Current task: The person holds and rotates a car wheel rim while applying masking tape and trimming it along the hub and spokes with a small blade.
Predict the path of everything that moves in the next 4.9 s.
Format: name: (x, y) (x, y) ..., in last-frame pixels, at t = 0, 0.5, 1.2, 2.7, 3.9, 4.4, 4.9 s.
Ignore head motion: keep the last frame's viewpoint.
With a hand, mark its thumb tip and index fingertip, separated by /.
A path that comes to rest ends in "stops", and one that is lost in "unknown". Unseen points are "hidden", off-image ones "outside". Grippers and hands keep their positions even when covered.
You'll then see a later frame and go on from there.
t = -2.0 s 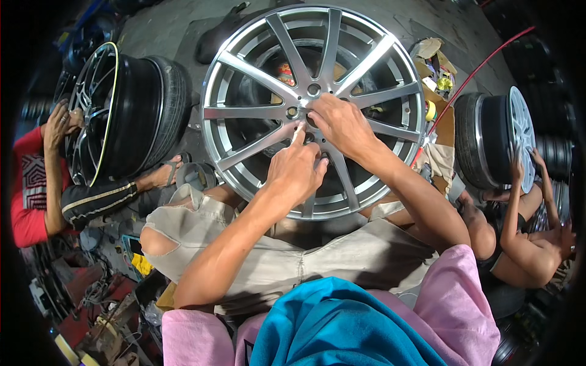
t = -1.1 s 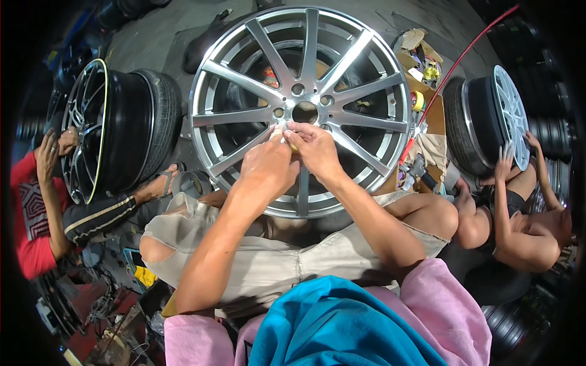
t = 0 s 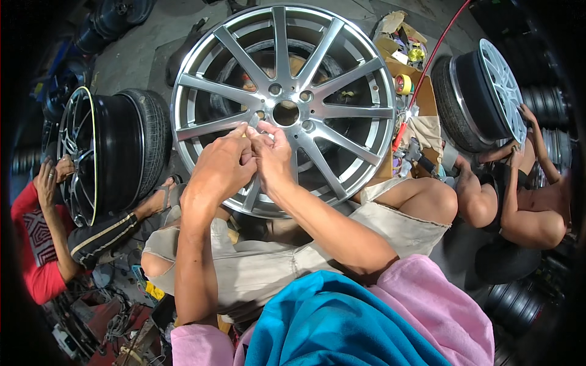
small blade with yellow taped grip: (254, 124) (287, 112) (278, 109) (293, 97) (274, 101) (252, 88) hidden
left hand: (250, 161)/(240, 163) (281, 136)/(269, 138) (283, 139)/(273, 141) (261, 159)/(247, 164) (298, 168)/(287, 165) stops
right hand: (252, 130)/(259, 125) (286, 122)/(290, 106) (284, 116)/(276, 101) (294, 98)/(299, 98) (282, 104)/(279, 95) (271, 98)/(261, 94) (301, 87)/(294, 74)

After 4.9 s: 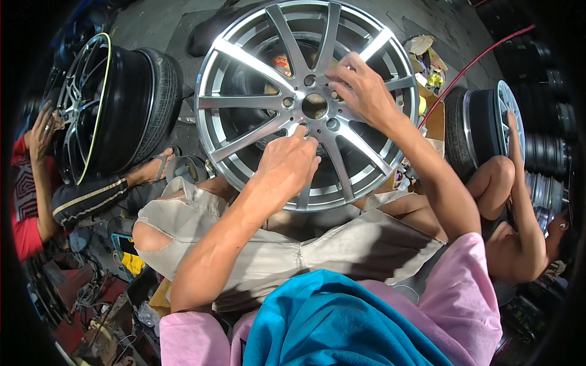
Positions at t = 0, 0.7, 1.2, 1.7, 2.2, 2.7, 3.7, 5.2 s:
small blade with yellow taped grip: hidden hidden hidden hidden hidden (323, 87) (327, 99) (345, 116)
left hand: (315, 161)/(306, 155) (315, 163)/(307, 154) (317, 162)/(306, 156) (315, 163)/(306, 157) (315, 163)/(305, 156) (315, 162)/(306, 155) (315, 163)/(305, 158) (281, 133)/(265, 133)
right hand: (334, 85)/(330, 72) (333, 85)/(324, 72) (336, 74)/(318, 66) (329, 73)/(315, 68) (332, 85)/(330, 77) (327, 93)/(324, 82) (315, 99)/(321, 88) (345, 124)/(349, 108)

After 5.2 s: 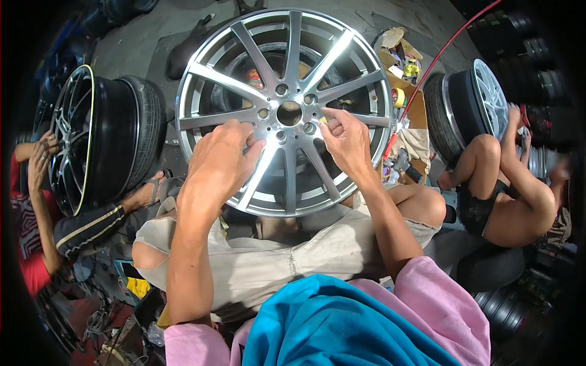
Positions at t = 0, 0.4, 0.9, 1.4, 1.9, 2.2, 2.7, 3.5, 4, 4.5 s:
small blade with yellow taped grip: (322, 119) (318, 116) (306, 123) (300, 116) (335, 116) (324, 112) (326, 106) (306, 75) (313, 90) hidden
left hand: (259, 144)/(245, 145) (263, 147)/(249, 147) (264, 148)/(250, 149) (265, 150)/(250, 150) (264, 149)/(251, 149) (279, 166)/(265, 164) (282, 172)/(269, 171) stops
right hand: (323, 126)/(325, 110) (318, 124)/(321, 109) (307, 119)/(311, 113) (300, 114)/(306, 112) (337, 111)/(337, 113) (334, 114)/(339, 108) (333, 109)/(334, 101) (326, 87)/(319, 84) (321, 94)/(319, 84) (322, 89)/(312, 84)

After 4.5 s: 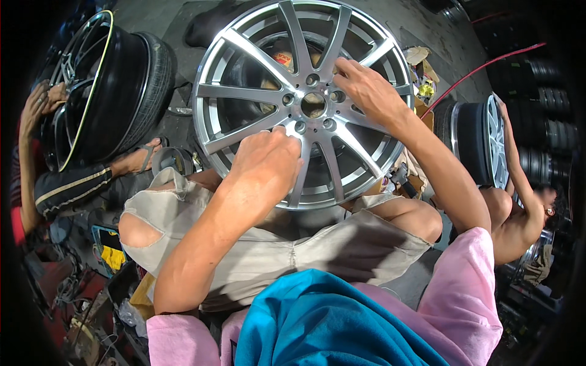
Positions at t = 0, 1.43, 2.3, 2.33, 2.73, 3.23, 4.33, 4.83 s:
small blade with yellow taped grip: hidden (406, 129) (410, 141) (412, 142) (360, 163) (397, 136) stops
left hand: (298, 163)/(285, 157) (335, 212)/(329, 200) (329, 143)/(316, 139) (327, 145)/(314, 140) (354, 159)/(348, 157) (352, 134)/(332, 146) (395, 164)/(382, 163) (395, 166)/(383, 164)
right hand: (350, 89)/(342, 82) (411, 136)/(412, 132) (409, 139)/(412, 136) (407, 140)/(409, 138) (367, 169)/(365, 166) (399, 144)/(398, 139) stops

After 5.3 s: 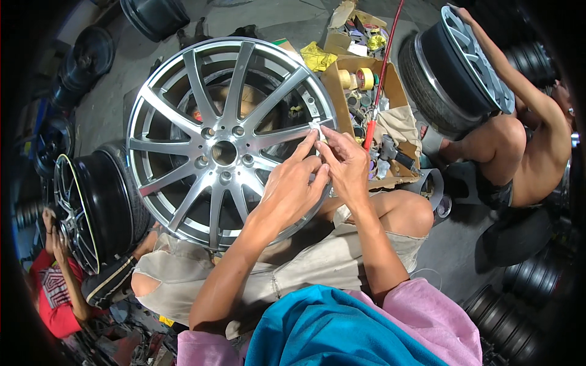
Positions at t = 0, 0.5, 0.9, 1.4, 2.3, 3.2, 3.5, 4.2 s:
silver ten-spoke wheel rim: (226, 150) (226, 150) (226, 150) (226, 150) (226, 150) (230, 145) (230, 143) (234, 135)
small blade with yellow taped grip: (319, 131) (300, 138) (292, 142) (270, 144) (274, 139) (343, 102) (291, 115) (290, 165)
left hand: (325, 169)/(317, 174) (311, 174)/(302, 180) (301, 176)/(295, 181) (283, 177)/(281, 177) (278, 168)/(273, 171) (156, 213)/(140, 214) (171, 207)/(173, 210) (143, 137)/(134, 144)
right hand: (320, 145)/(323, 130) (303, 151)/(304, 133) (292, 156)/(294, 135) (282, 165)/(274, 137) (281, 153)/(280, 131) (348, 107)/(348, 111) (300, 119)/(307, 114) (294, 166)/(300, 164)

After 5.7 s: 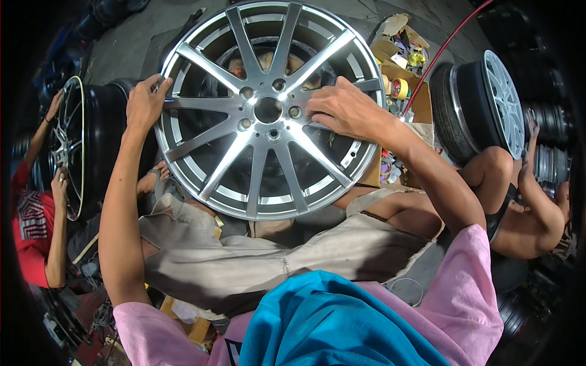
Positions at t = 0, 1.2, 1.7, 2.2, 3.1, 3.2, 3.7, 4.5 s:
silver ten-spoke wheel rim: (268, 111) (259, 110) (259, 110) (257, 110) (262, 111) (262, 111) (260, 110) (255, 111)
small blade with yellow taped grip: (307, 120) (339, 131) (342, 129) (335, 127) (334, 127) (328, 126) (356, 134) (357, 134)
right hand: (314, 120)/(314, 114) (345, 130)/(343, 127) (350, 128)/(348, 126) (343, 128)/(342, 125) (340, 127)/(338, 122) (337, 126)/(335, 121) (365, 134)/(363, 132) (365, 133)/(365, 133)

